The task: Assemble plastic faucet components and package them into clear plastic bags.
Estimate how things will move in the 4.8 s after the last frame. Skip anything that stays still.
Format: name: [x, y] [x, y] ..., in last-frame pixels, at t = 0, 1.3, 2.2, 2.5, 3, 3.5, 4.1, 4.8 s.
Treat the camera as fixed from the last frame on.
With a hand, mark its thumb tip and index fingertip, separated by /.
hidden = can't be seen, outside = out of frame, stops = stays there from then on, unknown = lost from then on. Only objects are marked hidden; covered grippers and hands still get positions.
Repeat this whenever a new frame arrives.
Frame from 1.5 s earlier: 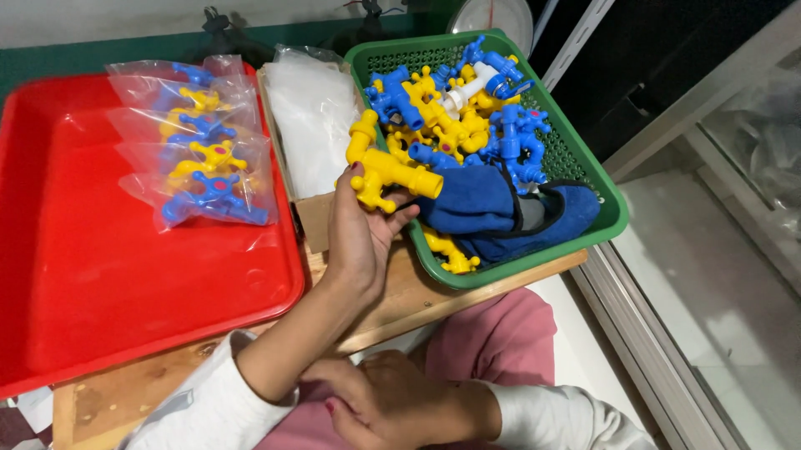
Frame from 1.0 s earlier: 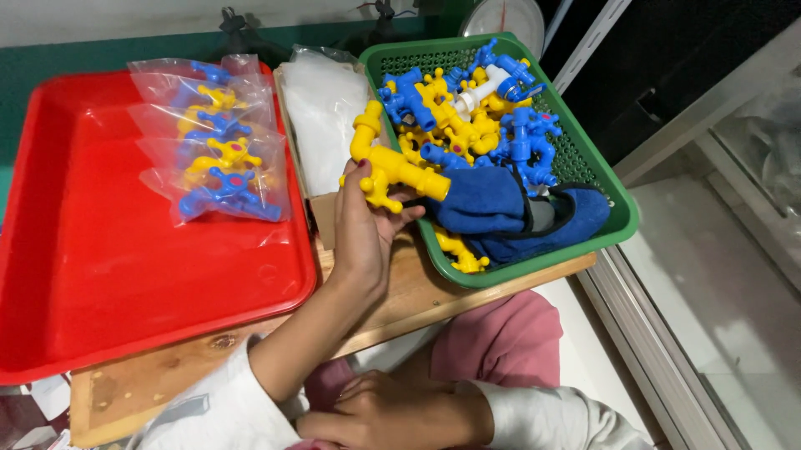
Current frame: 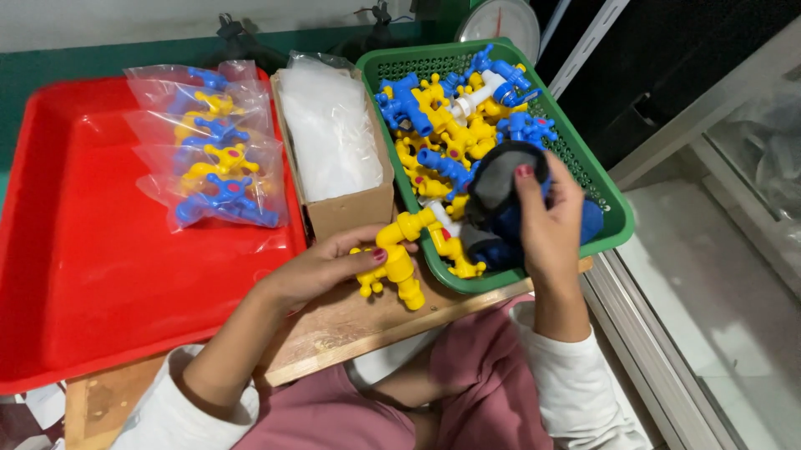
yellow plastic faucet: [397, 260] [418, 275] [411, 265] [401, 280] [387, 265] [397, 266] [398, 266] [402, 277]
blue cloth with black trim: [511, 206] [450, 235] [473, 241] [461, 254] [458, 268] [464, 260] [451, 260] [455, 266]
left hand: [388, 256]/[413, 233] [421, 270]/[438, 249] [407, 250]/[430, 237] [391, 254]/[423, 240] [408, 272]/[413, 256] [410, 275]/[403, 260] [410, 275]/[405, 257] [396, 250]/[428, 255]
right hand: [518, 167]/[511, 150] [466, 219]/[452, 242] [507, 205]/[492, 224] [467, 215]/[450, 200] [466, 243]/[463, 216] [446, 245]/[449, 235] [445, 242]/[451, 237] [448, 247]/[460, 234]

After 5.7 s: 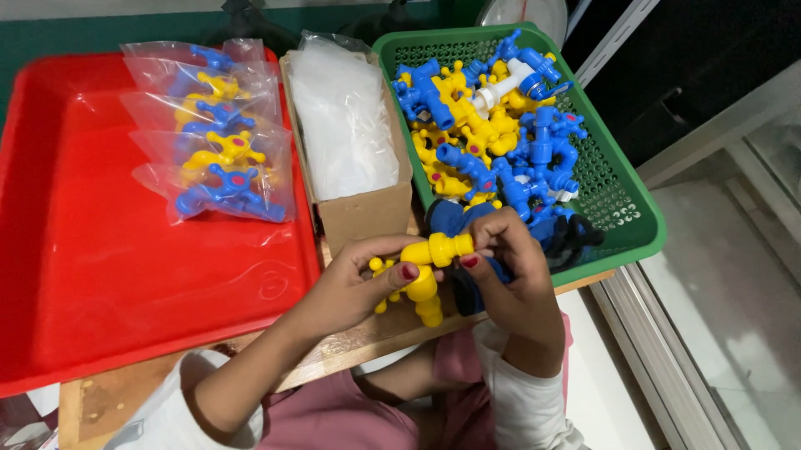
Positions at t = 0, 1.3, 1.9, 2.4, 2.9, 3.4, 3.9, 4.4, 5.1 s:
yellow plastic faucet: [421, 275] [403, 291] [403, 292] [400, 294] [398, 289] stops
blue cloth with black trim: [473, 269] [477, 232] [478, 231] [481, 230] [480, 232] [472, 268] [466, 269] [464, 257] [462, 249]
left hand: [431, 263]/[445, 241] [420, 266]/[443, 263] [424, 282]/[439, 283] [420, 276]/[439, 278] [412, 267]/[434, 268] [407, 265]/[435, 265] [405, 266]/[438, 267] stops
right hand: [470, 251]/[481, 250] [458, 272]/[443, 261] [465, 268]/[457, 273] [463, 281]/[453, 272] [464, 273]/[448, 260] [485, 247]/[452, 236] [469, 246]/[454, 233] [468, 233]/[472, 248] [463, 232]/[471, 226]

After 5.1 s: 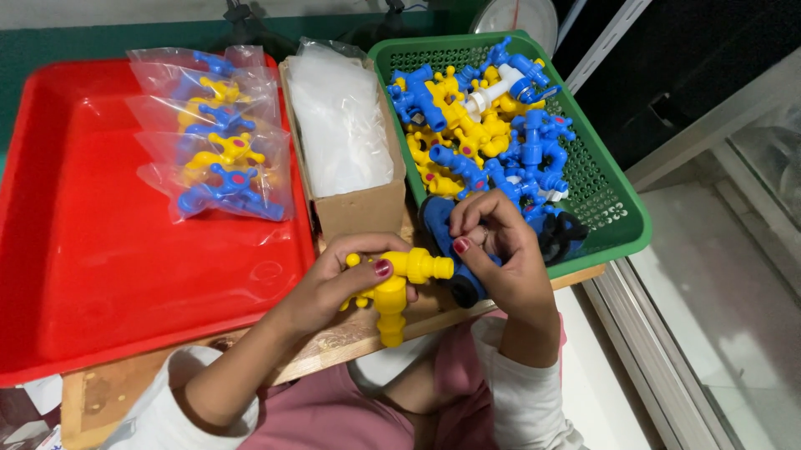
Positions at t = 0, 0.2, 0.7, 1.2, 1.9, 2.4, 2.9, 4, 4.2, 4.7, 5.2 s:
yellow plastic faucet: [390, 288] [392, 286] [393, 275] [394, 268] [406, 277] [397, 282] [419, 273] [401, 261] [380, 245] [377, 244] [357, 238]
blue cloth with black trim: [456, 250] [457, 250] [458, 246] [466, 232] [464, 227] [463, 250] [459, 237] [468, 233] [473, 232] [467, 229] [466, 243]
left hand: [394, 265]/[427, 266] [396, 264]/[427, 264] [408, 282]/[419, 278] [413, 274]/[415, 273] [419, 269]/[424, 270] [416, 250]/[427, 264] [435, 281]/[436, 256] [391, 248]/[408, 217] [342, 234]/[364, 208] [401, 256]/[361, 213] [376, 241]/[349, 212]
right hand: [456, 233]/[465, 227] [461, 235]/[459, 228] [488, 219]/[460, 233] [499, 239]/[494, 225] [450, 256]/[448, 250] [440, 254]/[432, 240] [477, 242]/[479, 255] [512, 211]/[503, 219] [518, 209]/[500, 210] [484, 251]/[498, 222] [469, 271]/[472, 242]

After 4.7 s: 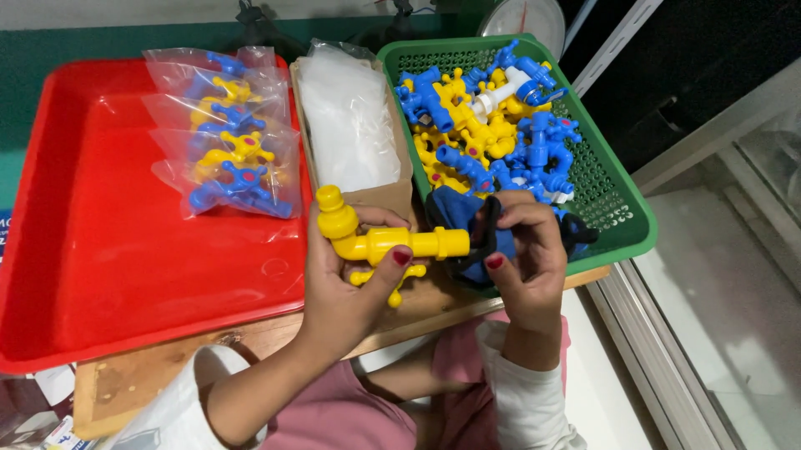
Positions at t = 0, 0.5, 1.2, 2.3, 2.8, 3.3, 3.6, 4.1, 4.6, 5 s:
yellow plastic faucet: [386, 245] [366, 239] [370, 241] [377, 249] [403, 274] [416, 275] [423, 280] [406, 301] [444, 299] [423, 288]
blue cloth with black trim: [476, 231] [474, 245] [475, 248] [477, 248] [488, 237] [487, 237] [502, 261] [494, 273] [503, 243] [504, 244]
left hand: [410, 257]/[370, 214] [385, 242]/[358, 213] [392, 242]/[355, 207] [399, 250]/[355, 217] [436, 285]/[390, 275] [448, 277]/[425, 269] [452, 283]/[407, 281] [443, 304]/[387, 298] [477, 310]/[446, 287] [438, 249]/[421, 231]
right hand: [492, 254]/[507, 225] [477, 274]/[480, 245] [466, 255]/[467, 255] [462, 251]/[471, 237] [539, 228]/[548, 219] [521, 277]/[528, 262] [553, 337]/[559, 381] [533, 328]/[535, 289] [522, 254]/[510, 281] [497, 282]/[491, 298]

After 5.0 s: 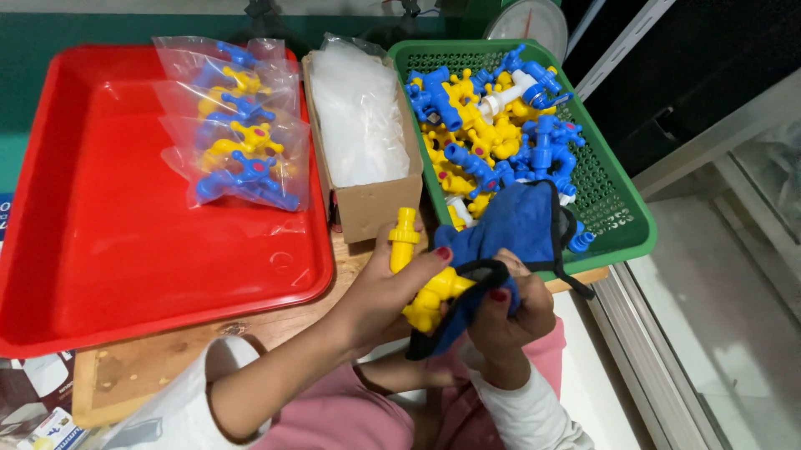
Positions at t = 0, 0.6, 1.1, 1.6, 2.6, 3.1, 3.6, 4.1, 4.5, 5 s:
yellow plastic faucet: [425, 288] [436, 273] [464, 307] [412, 275] [411, 287] [401, 254] [417, 268] [424, 267] [407, 260] [416, 272]
blue cloth with black trim: [506, 246] [493, 248] [497, 246] [484, 250] [505, 245] [508, 266] [547, 228] [520, 247] [544, 249] [496, 238]
left hand: [443, 249]/[423, 232] [461, 258]/[444, 253] [479, 320]/[459, 304] [429, 250]/[415, 254] [411, 264]/[408, 257] [401, 260]/[370, 225] [416, 274]/[409, 203] [425, 289]/[403, 218] [422, 284]/[392, 254] [429, 293]/[403, 258]
right hand: [499, 283]/[492, 299] [518, 245]/[512, 281] [531, 264]/[523, 289] [486, 252]/[506, 288] [588, 231]/[594, 201] [547, 283]/[537, 290] [526, 324]/[586, 248] [540, 251]/[569, 250] [574, 240]/[607, 221] [460, 285]/[495, 247]

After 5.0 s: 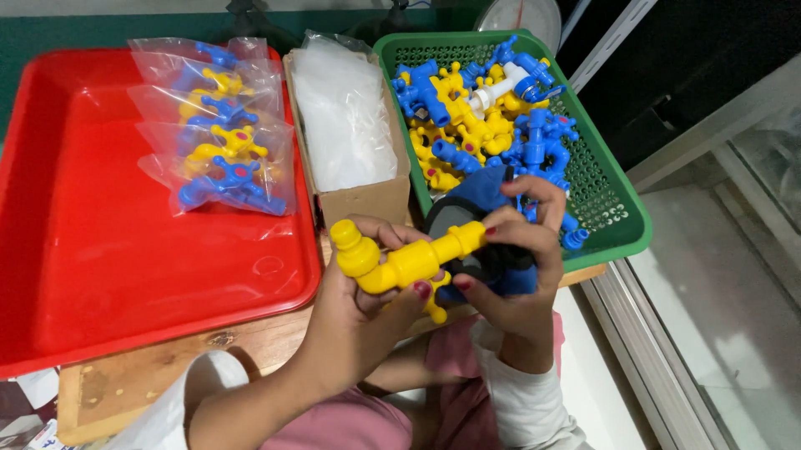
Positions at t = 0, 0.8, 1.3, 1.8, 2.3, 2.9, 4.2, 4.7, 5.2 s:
yellow plastic faucet: [411, 262] [405, 259] [420, 257] [420, 264] [441, 246] [433, 265] [461, 264] [471, 267] [463, 266]
blue cloth with black trim: [491, 225] [480, 218] [483, 218] [477, 223] [485, 218] [480, 217] stops
left hand: [424, 284]/[397, 249] [416, 268]/[396, 243] [432, 281]/[413, 218] [425, 279]/[384, 196] [426, 327]/[429, 224] [438, 295]/[436, 235] [447, 299]/[458, 253] [441, 313]/[450, 265] [440, 310]/[444, 270]
right hand: [455, 275]/[490, 235] [430, 302]/[445, 260] [435, 299]/[460, 256] [440, 314]/[458, 274] [469, 314]/[489, 270] [508, 269]/[485, 238] [480, 250]/[479, 236] [491, 245]/[482, 242] [483, 262]/[473, 232]

